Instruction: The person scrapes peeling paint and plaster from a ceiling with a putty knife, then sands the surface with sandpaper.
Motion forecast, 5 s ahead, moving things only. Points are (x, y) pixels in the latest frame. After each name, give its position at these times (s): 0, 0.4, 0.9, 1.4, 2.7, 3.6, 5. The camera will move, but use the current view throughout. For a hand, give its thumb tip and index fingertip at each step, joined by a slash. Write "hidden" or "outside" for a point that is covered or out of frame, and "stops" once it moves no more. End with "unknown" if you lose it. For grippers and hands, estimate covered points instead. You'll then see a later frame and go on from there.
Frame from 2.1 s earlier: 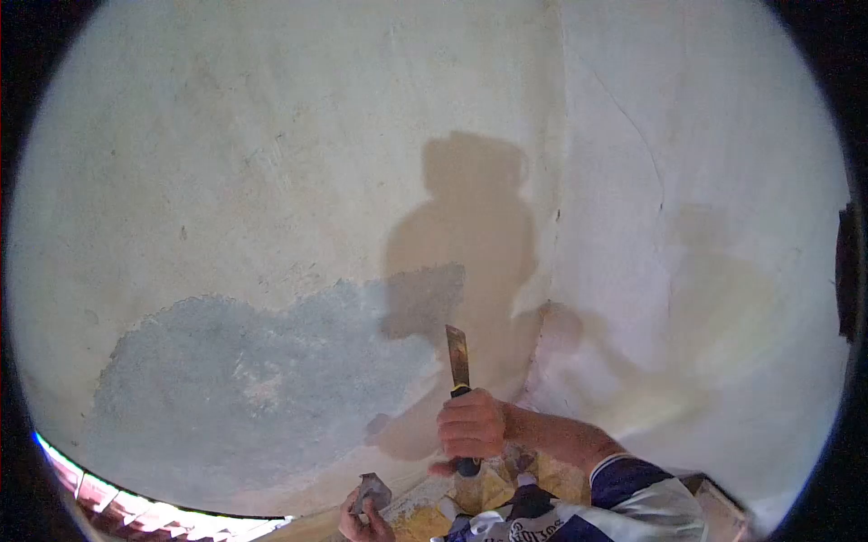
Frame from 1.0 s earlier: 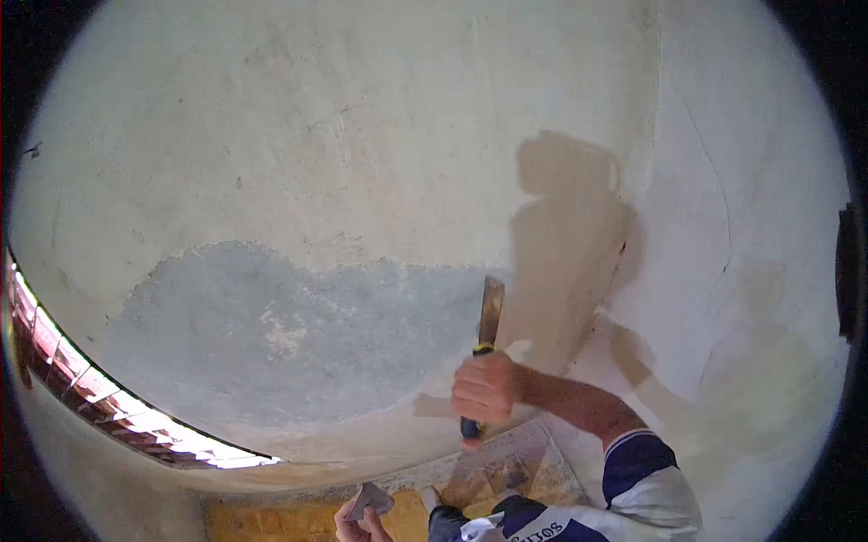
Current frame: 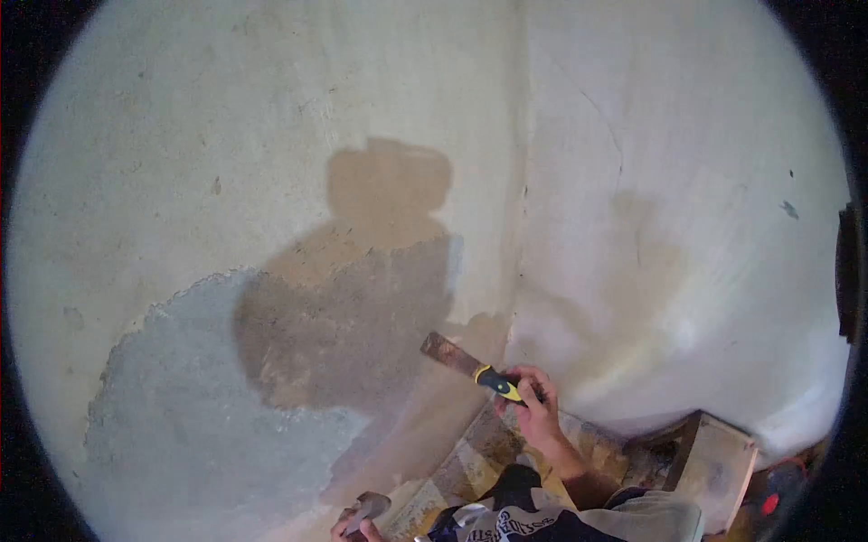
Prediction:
putty knife with black and yellow handle: (481, 374) (487, 377) (502, 339) (460, 307) (532, 451) (468, 367) (491, 413)
folded gray piece of sandpaper: (368, 509) (371, 498) (392, 470) (417, 452) outside (532, 540) (515, 540)
left hand: (360, 520)/(349, 514) (368, 510)/(350, 504) (387, 482)/(372, 478) (414, 466)/(390, 465) outside outside outside
right hand: (522, 382)/(515, 372) (522, 396)/(511, 385) (482, 404)/(494, 384) (467, 392)/(461, 358) (528, 472)/(524, 457) (477, 423)/(480, 410) (495, 460)/(505, 438)

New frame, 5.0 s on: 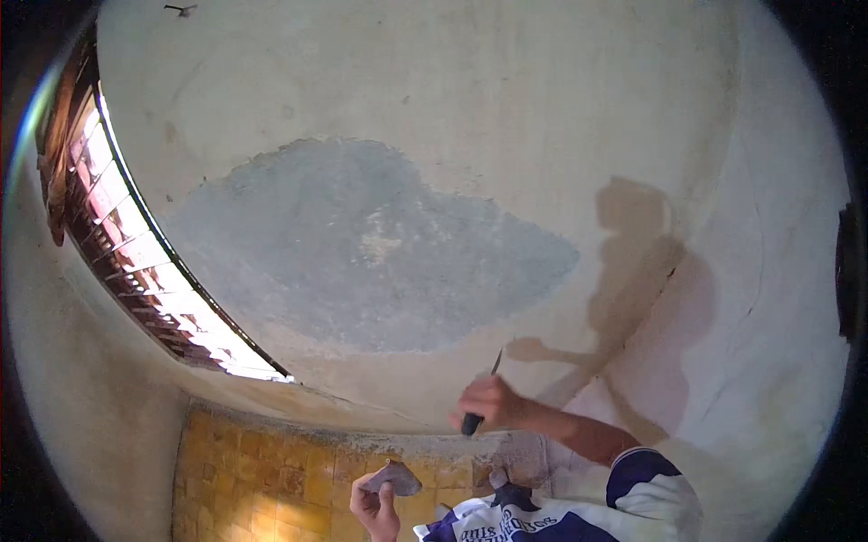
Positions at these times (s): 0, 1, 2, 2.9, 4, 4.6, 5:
putty knife with black and yellow handle: (487, 386) (541, 357) (529, 357) (543, 325) (544, 342) (551, 313) (535, 349)
folded gray piece of sandpaper: (393, 478) (412, 468) (415, 470) (418, 474) (439, 462) (432, 462) (417, 471)
left hand: (386, 484)/(378, 475) (405, 470)/(394, 460) (408, 473)/(398, 462) (409, 478)/(400, 469) (432, 465)/(423, 455) (423, 468)/(414, 459) (408, 474)/(401, 463)
right hand: (453, 416)/(475, 411) (522, 413)/(527, 396) (497, 411)/(515, 388) (535, 369)/(525, 366) (513, 404)/(534, 377) (510, 381)/(532, 360) (537, 403)/(525, 397)

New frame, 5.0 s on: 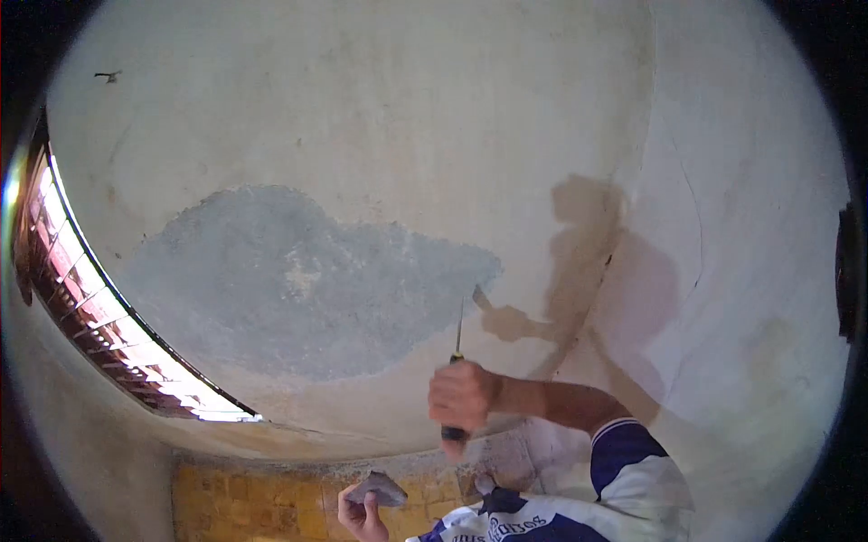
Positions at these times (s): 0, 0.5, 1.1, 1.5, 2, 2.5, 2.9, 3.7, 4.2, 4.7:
putty knife with black and yellow handle: (457, 360) (484, 425) (524, 472) (536, 452) (546, 426) (502, 434) (429, 446) (355, 296) (318, 340) (366, 439)
folded gray piece of sandpaper: (378, 489) (358, 500) (274, 303) (499, 317) (478, 399) (430, 488) (393, 486) (373, 481) (368, 489) (356, 500)
left hand: (370, 493)/(362, 483) (350, 504)/(341, 493) (286, 333)/(276, 303) (493, 340)/(510, 323) (480, 412)/(480, 406) (435, 492)/(438, 481) (398, 487)/(399, 477) (375, 483)/(378, 477) (371, 489)/(374, 482) (357, 499)/(361, 492)
right hand: (467, 412)/(455, 407) (475, 434)/(482, 424) (512, 476)/(520, 469) (527, 458)/(533, 451) (538, 433)/(540, 431) (489, 444)/(502, 443) (408, 455)/(425, 457) (328, 402)/(341, 378) (307, 398)/(320, 369) (362, 503)/(363, 469)

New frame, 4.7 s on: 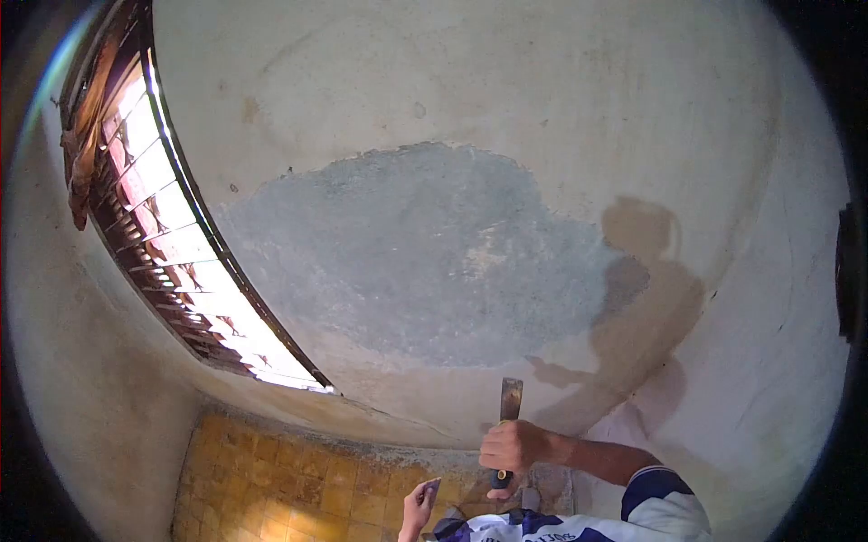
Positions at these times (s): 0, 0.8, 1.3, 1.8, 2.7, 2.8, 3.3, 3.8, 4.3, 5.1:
putty knife with black and yellow handle: (507, 430) (491, 448) (529, 376) (540, 353) (529, 340) (551, 275) (505, 383) (550, 262) (504, 459) (578, 449)
folded gray piece of sandpaper: (429, 491) (443, 484) (460, 478) (466, 482) (448, 492) (444, 493) (430, 493) (415, 495) (416, 491) (482, 475)
left hand: (431, 490)/(436, 483) (448, 480)/(453, 475) (460, 475)/(464, 469) (466, 477)/(469, 475) (446, 489)/(449, 482) (442, 490)/(446, 483) (431, 492)/(435, 484) (413, 493)/(419, 486) (415, 489)/(420, 482) (477, 468)/(481, 469)
right hand: (489, 495)/(497, 460) (468, 499)/(482, 472) (492, 437)/(519, 423) (498, 421)/(534, 406) (504, 321)/(527, 322) (510, 296)/(532, 298) (492, 480)/(501, 439) (491, 336)/(517, 302) (484, 472)/(499, 458) (564, 460)/(572, 447)

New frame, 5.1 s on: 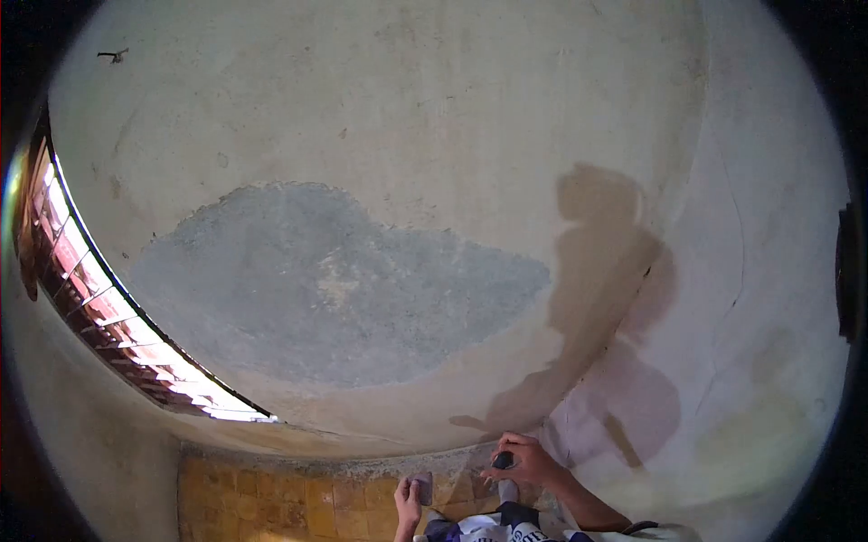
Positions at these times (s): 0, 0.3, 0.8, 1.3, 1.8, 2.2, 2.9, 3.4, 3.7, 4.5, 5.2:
putty knife with black and yellow handle: (503, 461) (508, 441) (469, 391) (438, 371) (461, 399) (413, 365) (402, 379) (445, 394) (482, 381) (526, 344) (515, 385)
folded gray piece of sandpaper: (422, 488) (434, 486) (439, 486) (444, 486) (437, 486) (430, 486) (404, 493) (396, 504) (403, 501) (439, 493) (459, 491)
left hand: (415, 482)/(419, 482) (427, 477)/(432, 477) (454, 475)/(455, 467) (435, 481)/(436, 480) (436, 480)/(438, 478) (421, 478)/(425, 476) (396, 486)/(399, 482) (387, 496)/(390, 493) (392, 492)/(396, 490) (429, 485)/(431, 484) (447, 480)/(450, 477)
right hand: (489, 473)/(496, 458) (505, 455)/(506, 435) (457, 473)/(465, 444) (443, 462)/(442, 430) (475, 487)/(468, 449) (421, 440)/(416, 413) (410, 468)/(404, 436) (442, 471)/(443, 454) (459, 437)/(464, 416) (484, 415)/(502, 388) (488, 437)/(511, 430)

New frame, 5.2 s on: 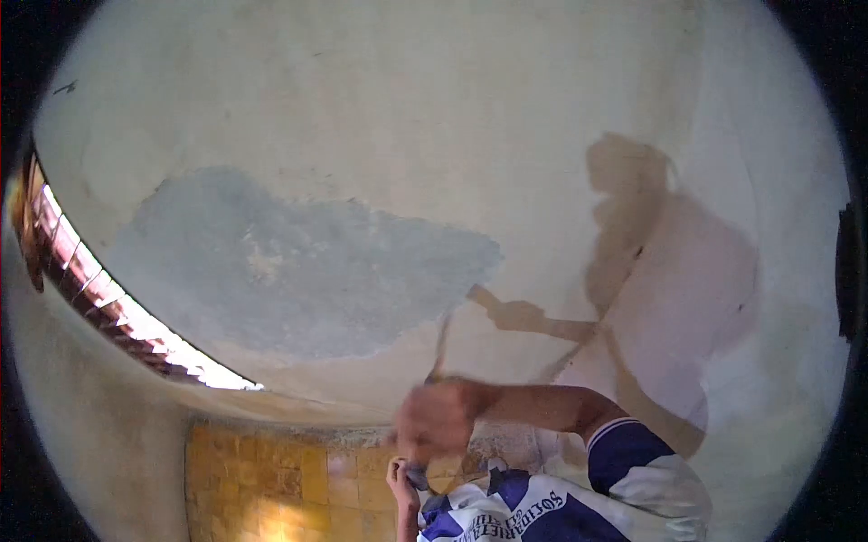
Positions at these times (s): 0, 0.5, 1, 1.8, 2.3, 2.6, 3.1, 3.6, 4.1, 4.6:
putty knife with black and yellow handle: (434, 381) (433, 410) (332, 408) (317, 332) (335, 396) (344, 353) (366, 341) (421, 330) (413, 331) (407, 327)
folded gray piece of sandpaper: (415, 476) (406, 482) (381, 478) (338, 477) (334, 468) (342, 469) (342, 471) (357, 472) (373, 471) (367, 477)
left hand: (403, 462)/(407, 459) (395, 473)/(398, 472) (372, 468)/(376, 468) (327, 467)/(331, 465) (326, 459)/(331, 458) (334, 457)/(338, 458) (334, 458)/(339, 458) (346, 462)/(351, 461) (363, 461)/(366, 461) (357, 466)/(362, 467)
right hand: (396, 435)/(421, 433) (417, 441)/(416, 427) (321, 479)/(329, 467) (318, 403)/(312, 388) (327, 481)/(337, 454) (325, 446)/(340, 416) (330, 420)/(347, 397) (381, 418)/(399, 384) (369, 425)/(388, 387) (360, 419)/(377, 380)

